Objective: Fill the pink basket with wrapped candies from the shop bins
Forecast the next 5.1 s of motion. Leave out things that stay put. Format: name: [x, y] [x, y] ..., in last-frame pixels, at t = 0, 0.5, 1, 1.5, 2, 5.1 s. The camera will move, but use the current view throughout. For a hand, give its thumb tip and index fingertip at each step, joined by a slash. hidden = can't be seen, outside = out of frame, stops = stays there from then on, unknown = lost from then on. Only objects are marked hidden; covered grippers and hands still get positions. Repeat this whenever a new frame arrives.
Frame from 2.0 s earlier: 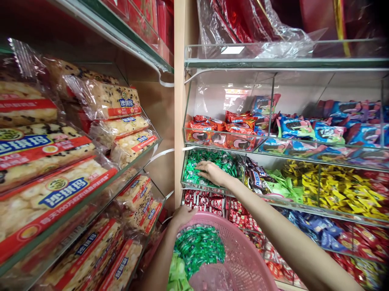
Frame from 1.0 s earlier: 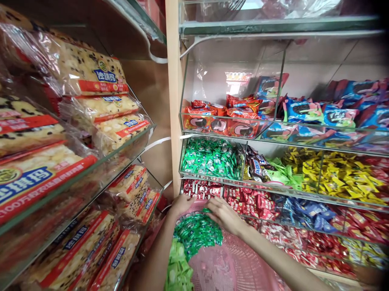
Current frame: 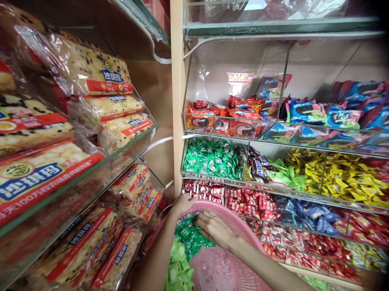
pink plastic basket: [210, 255] [210, 254] [210, 254] [210, 254] [210, 255] [210, 244]
handful of green wrapped candies: hidden hidden [204, 227] [204, 226] [204, 226] [207, 163]
right hand: [200, 230]/[198, 228] [201, 233]/[198, 228] [200, 233]/[200, 226] [200, 232]/[200, 225] [199, 223]/[201, 227] [204, 160]/[201, 156]

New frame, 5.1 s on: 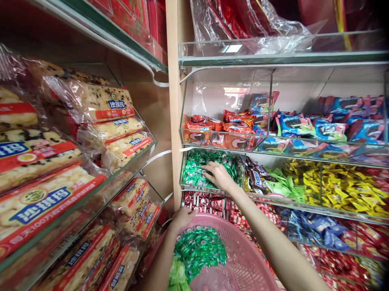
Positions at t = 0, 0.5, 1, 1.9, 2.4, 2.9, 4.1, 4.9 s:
pink plastic basket: [213, 264] [212, 264] [212, 271] stops
right hand: [203, 172]/[200, 168] [202, 172]/[200, 168] [200, 174]/[205, 174] [202, 179]/[199, 173] [201, 233]/[203, 234] [208, 231]/[207, 229] [191, 235]/[191, 238] [213, 233]/[214, 236]

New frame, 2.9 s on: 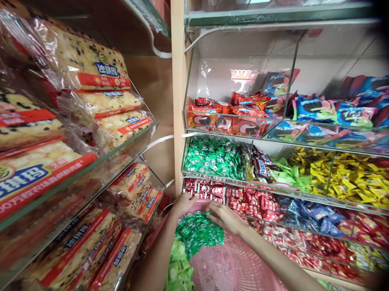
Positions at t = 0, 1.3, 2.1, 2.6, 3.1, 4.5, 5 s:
handful of green wrapped candies: hidden hidden hidden [214, 223] [214, 221] [197, 215] [209, 164]
right hand: [208, 215]/[207, 214] [191, 219]/[191, 221] [212, 217]/[213, 220] [213, 220]/[215, 226] [210, 225]/[213, 223] [192, 219]/[194, 212] [212, 164]/[202, 162]

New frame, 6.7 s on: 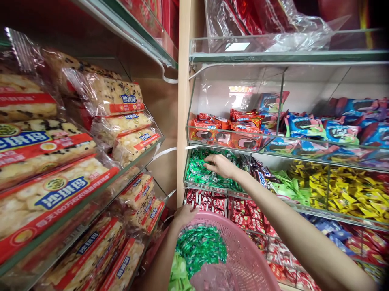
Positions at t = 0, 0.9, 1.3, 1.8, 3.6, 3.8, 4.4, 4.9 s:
pink plastic basket: [214, 264] [213, 261] [214, 260] [213, 261] [214, 272] stops
right hand: [204, 166]/[204, 169] [197, 167]/[194, 161] [198, 164]/[195, 161] [202, 175]/[196, 168] [204, 222]/[201, 217] [207, 224]/[205, 222] [213, 232]/[210, 229] [211, 238]/[209, 230]

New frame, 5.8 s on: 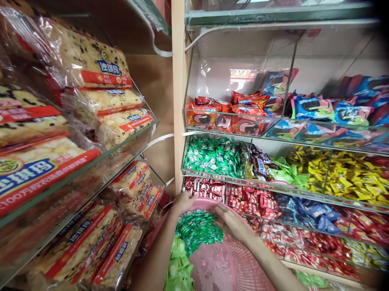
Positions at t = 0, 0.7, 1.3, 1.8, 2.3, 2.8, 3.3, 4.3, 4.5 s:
handful of green wrapped candies: hidden hidden hidden hidden [199, 213] [197, 216] [199, 217] [199, 226] [197, 224]
right hand: [215, 222]/[212, 215] [216, 220]/[216, 223] [210, 215]/[210, 215] [209, 212]/[208, 216] [195, 213]/[195, 217] [194, 213]/[196, 220] [195, 212]/[195, 218] [197, 232]/[197, 230] [194, 232]/[196, 230]

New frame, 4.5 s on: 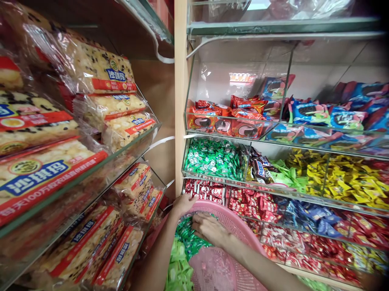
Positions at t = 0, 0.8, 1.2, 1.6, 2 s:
pink plastic basket: [210, 254] [211, 249] [211, 247] [211, 246] [210, 244]
handful of green wrapped candies: [197, 226] [190, 167] [192, 166] [193, 164] hidden
right hand: [194, 235]/[196, 232] [190, 168]/[185, 169] [193, 171]/[189, 168] [194, 171]/[189, 169] [194, 169]/[190, 171]

